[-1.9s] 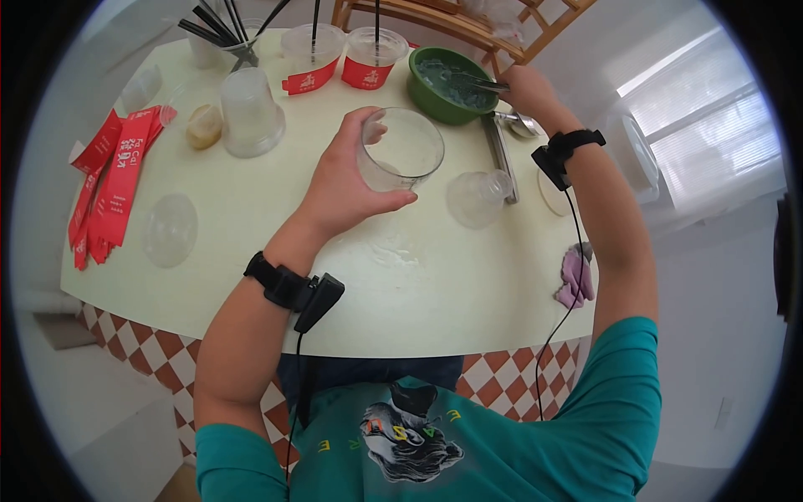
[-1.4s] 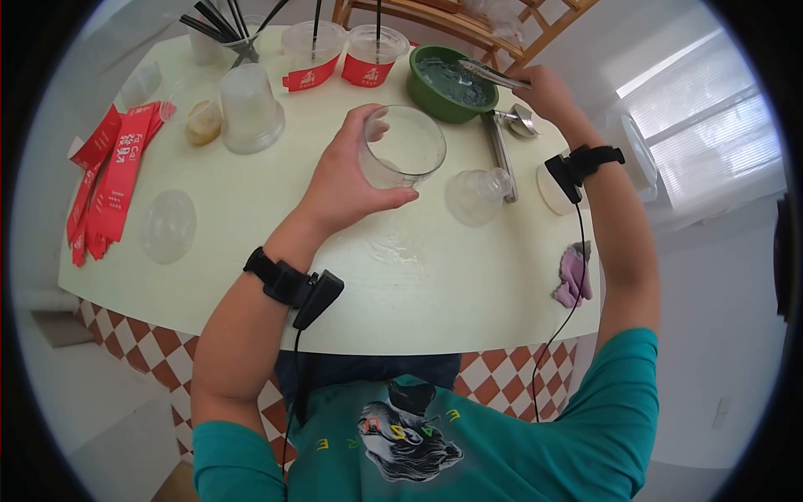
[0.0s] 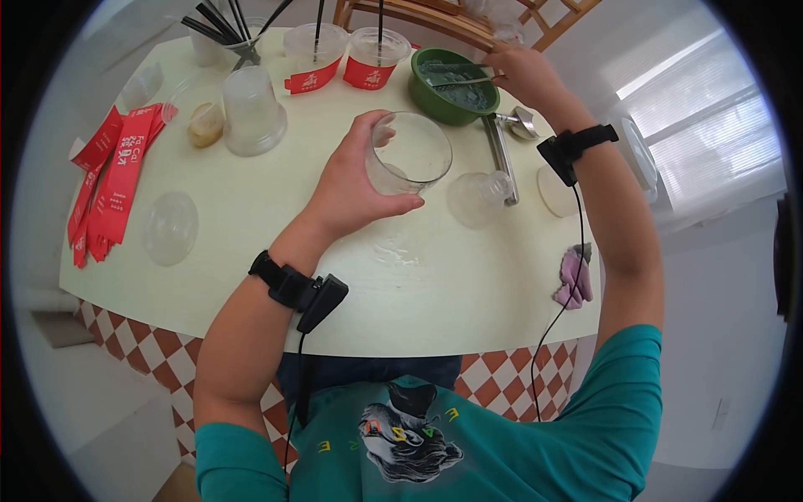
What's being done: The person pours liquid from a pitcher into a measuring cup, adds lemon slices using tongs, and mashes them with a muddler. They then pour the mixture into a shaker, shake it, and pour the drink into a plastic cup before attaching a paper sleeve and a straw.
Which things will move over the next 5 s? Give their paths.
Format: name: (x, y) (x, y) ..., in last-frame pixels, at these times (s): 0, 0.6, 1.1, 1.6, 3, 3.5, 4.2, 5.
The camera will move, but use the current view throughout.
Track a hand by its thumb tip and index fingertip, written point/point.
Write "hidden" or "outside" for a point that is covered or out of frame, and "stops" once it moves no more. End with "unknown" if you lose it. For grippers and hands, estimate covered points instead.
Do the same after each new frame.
metal tongs: (469, 78) (479, 70) (479, 82) (470, 85) (492, 99) stops
clear shaker lid: (479, 198) (479, 198) (479, 198) (479, 198) (475, 197) (438, 135) (429, 132) (463, 121)
right hand: (497, 80)/(485, 65) (519, 77)/(507, 61) (517, 104)/(508, 79) (482, 101)/(489, 92) (466, 223)/(497, 162) (432, 178)/(488, 78) (415, 193)/(436, 73) (425, 163)/(503, 74)

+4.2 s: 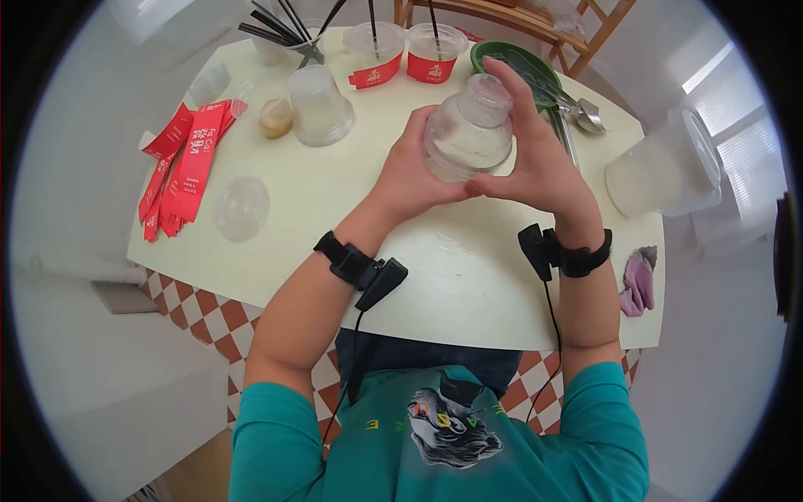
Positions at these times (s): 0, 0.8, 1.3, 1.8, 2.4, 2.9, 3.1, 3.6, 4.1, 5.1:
clear graduated shaker cup: (457, 158) (467, 158) (511, 141) (512, 157) (478, 176) (470, 166) (470, 164) (464, 167) (465, 166) (472, 155)
clear shaker lid: (474, 122) (508, 110) (572, 92) (546, 102) (499, 120) (491, 125) (493, 123) (490, 126) (488, 129) (536, 134)
left hand: (478, 193)/(449, 113) (472, 186)/(443, 101) (411, 115)/(416, 98) (423, 125)/(427, 132) (421, 119)/(426, 125) (473, 203)/(460, 112) (477, 203)/(464, 119) (477, 193)/(460, 117) (475, 196)/(460, 120) (475, 203)/(456, 123)
right hand: (469, 182)/(480, 65) (478, 153)/(548, 63) (535, 138)/(600, 49) (513, 152)/(570, 56) (473, 182)/(513, 70) (465, 182)/(510, 75) (466, 182)/(508, 76) unknown

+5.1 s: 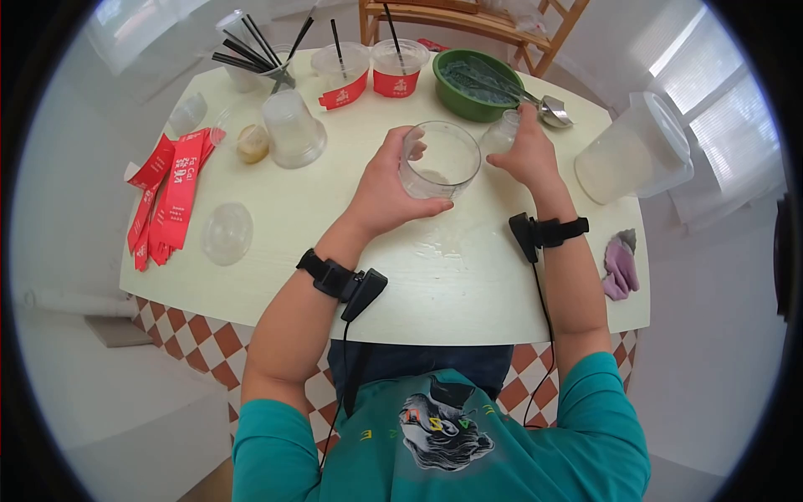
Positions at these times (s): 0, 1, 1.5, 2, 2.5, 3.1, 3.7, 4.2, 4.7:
clear graduated shaker cup: (438, 162) (449, 172) (457, 153) (461, 142) (457, 139) (446, 139) (497, 107) (461, 129) (440, 130)
clear plastic cup: (292, 125) (295, 125) (288, 94) (363, 92) (389, 128) (375, 139) (394, 154) (408, 167) (406, 169)
left hand: (445, 207)/(421, 133) (303, 109)/(277, 78) (293, 77)/(265, 51) (306, 90)/(335, 76) (381, 167)/(383, 115) (402, 180)/(377, 115) (410, 196)/(388, 130) (420, 206)/(409, 142) (417, 208)/(411, 147)
right hand: (492, 157)/(518, 113) (448, 198)/(458, 101) (451, 172)/(476, 94) (454, 162)/(485, 93) (442, 164)/(483, 87) (429, 169)/(474, 100) (475, 138)/(530, 74) (465, 145)/(446, 104) (439, 157)/(401, 144)

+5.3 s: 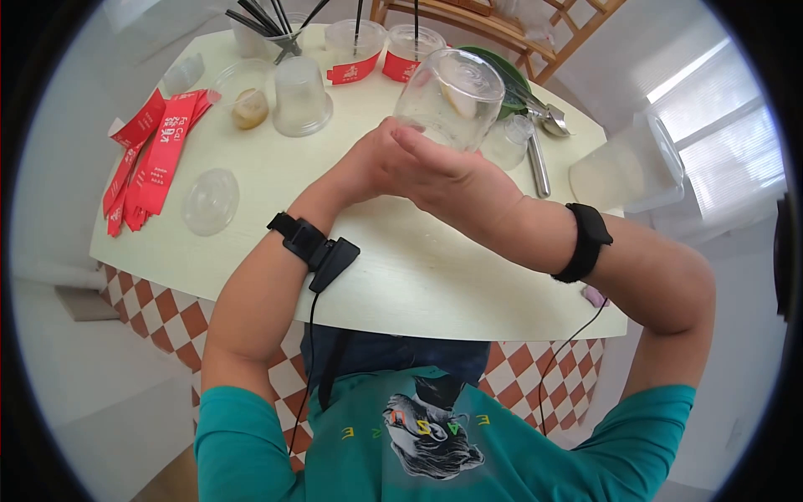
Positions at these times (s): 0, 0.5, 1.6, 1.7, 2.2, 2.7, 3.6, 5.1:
clear graduated shaker cup: (448, 103) (470, 97) (475, 108) (478, 107) (486, 110) stops
clear shaker lid: (507, 141) (507, 141) (507, 141) (507, 141) (507, 141) (507, 141) (514, 135) (540, 146)
clear plastic cup: (418, 153) (422, 154) (421, 157) (422, 157) (420, 157) (419, 158) (422, 159) (432, 162)
left hand: (431, 178)/(427, 140) (422, 196)/(422, 131) (417, 200)/(421, 131) (418, 199)/(421, 133) (419, 199)/(420, 133) (417, 201)/(421, 133) (420, 200)/(422, 135) (366, 138)/(363, 76)
right hand: (457, 157)/(423, 144) (465, 126)/(435, 85) (452, 122)/(512, 91) (454, 122)/(513, 92) (474, 123)/(532, 96) (538, 153)/(546, 141) (494, 151)/(530, 106) (449, 190)/(456, 164)

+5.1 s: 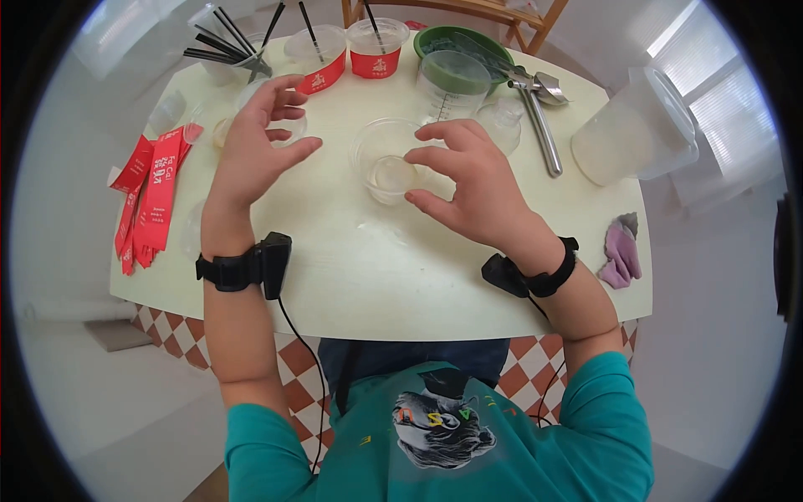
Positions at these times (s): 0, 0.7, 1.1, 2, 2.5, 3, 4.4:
clear plastic cup: (393, 163) (414, 171) (424, 171) (498, 155) (470, 167) (470, 173) (460, 175)
clear plastic cup: (279, 115) (273, 112) (251, 73) (373, 161) (363, 157) (284, 98) (278, 119)
clear plastic cup lid: (193, 228) (193, 228) (193, 228) (193, 228) (193, 228) (193, 228) (209, 225)
left hand: (322, 151)/(311, 88) (273, 92)/(252, 66) (224, 62)/(219, 48) (379, 218)/(379, 132) (368, 204)/(359, 143) (298, 139)/(269, 77) (216, 253)/(198, 196)
right hand: (417, 189)/(418, 161) (451, 198)/(448, 201) (462, 199)/(460, 204) (434, 198)/(438, 194) (443, 185)/(451, 123) (465, 191)/(467, 101) (458, 211)/(445, 127)

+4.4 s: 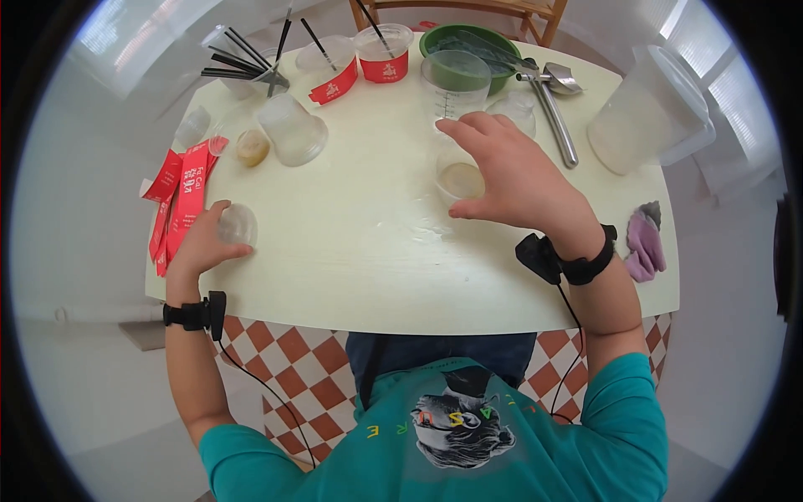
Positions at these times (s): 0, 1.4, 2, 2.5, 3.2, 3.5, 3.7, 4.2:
clear plastic cup: (463, 171) (440, 185) (427, 180) stops
clear plastic cup lid: (236, 228) (442, 174) (430, 171) (431, 162) (435, 169) stops
black straw: hidden hidden (284, 44) (282, 40) (264, 1) (385, 96) (388, 79) (403, 107)
left hand: (244, 253)/(226, 203) (439, 219)/(443, 144) (288, 50)/(279, 34) (285, 30)/(277, 26) outside (347, 27)/(348, 27) (358, 23)/(354, 25) (382, 58)/(375, 60)
right hand: (464, 206)/(445, 125) (457, 206)/(438, 117) (444, 204)/(448, 135) stops

